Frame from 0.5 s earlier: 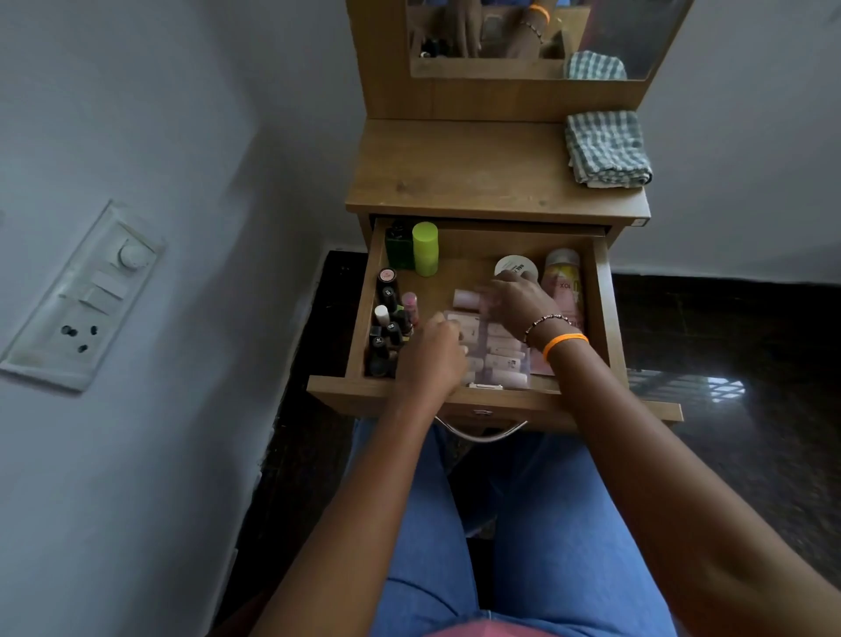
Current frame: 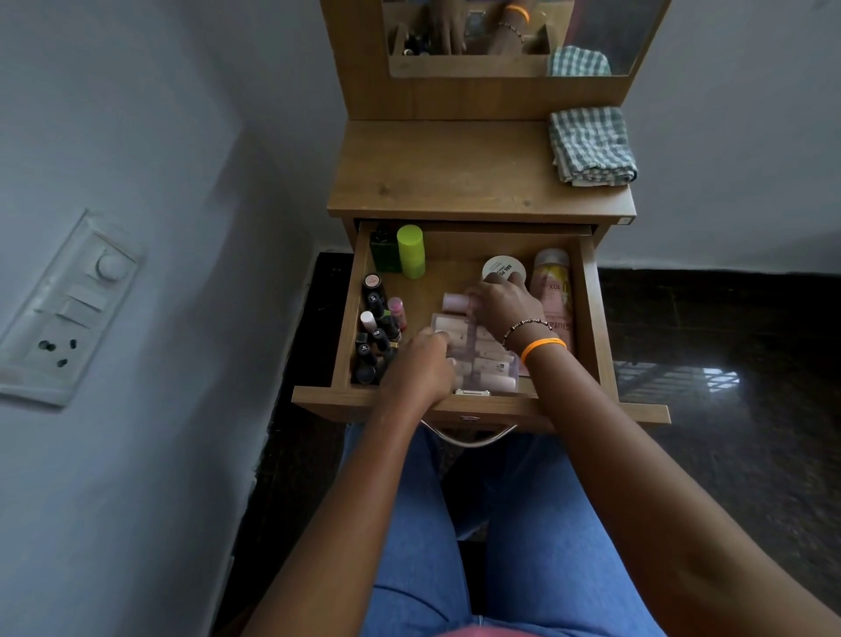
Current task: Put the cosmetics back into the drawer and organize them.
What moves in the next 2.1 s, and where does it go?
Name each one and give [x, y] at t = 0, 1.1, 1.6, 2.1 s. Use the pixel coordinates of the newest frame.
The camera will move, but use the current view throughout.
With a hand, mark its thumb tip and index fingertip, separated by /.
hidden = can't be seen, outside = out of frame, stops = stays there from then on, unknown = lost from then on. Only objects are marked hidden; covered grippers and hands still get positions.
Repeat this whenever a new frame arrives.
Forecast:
wooden drawer with metal handle: [476, 349] [475, 344] [476, 303] [477, 260]
left hand: [451, 353]/[447, 342] [461, 406]/[450, 340] [457, 336]/[449, 266] [445, 264]/[457, 192]
right hand: [476, 303]/[469, 294] [472, 400]/[492, 344] [483, 341]/[500, 261] [477, 267]/[502, 187]

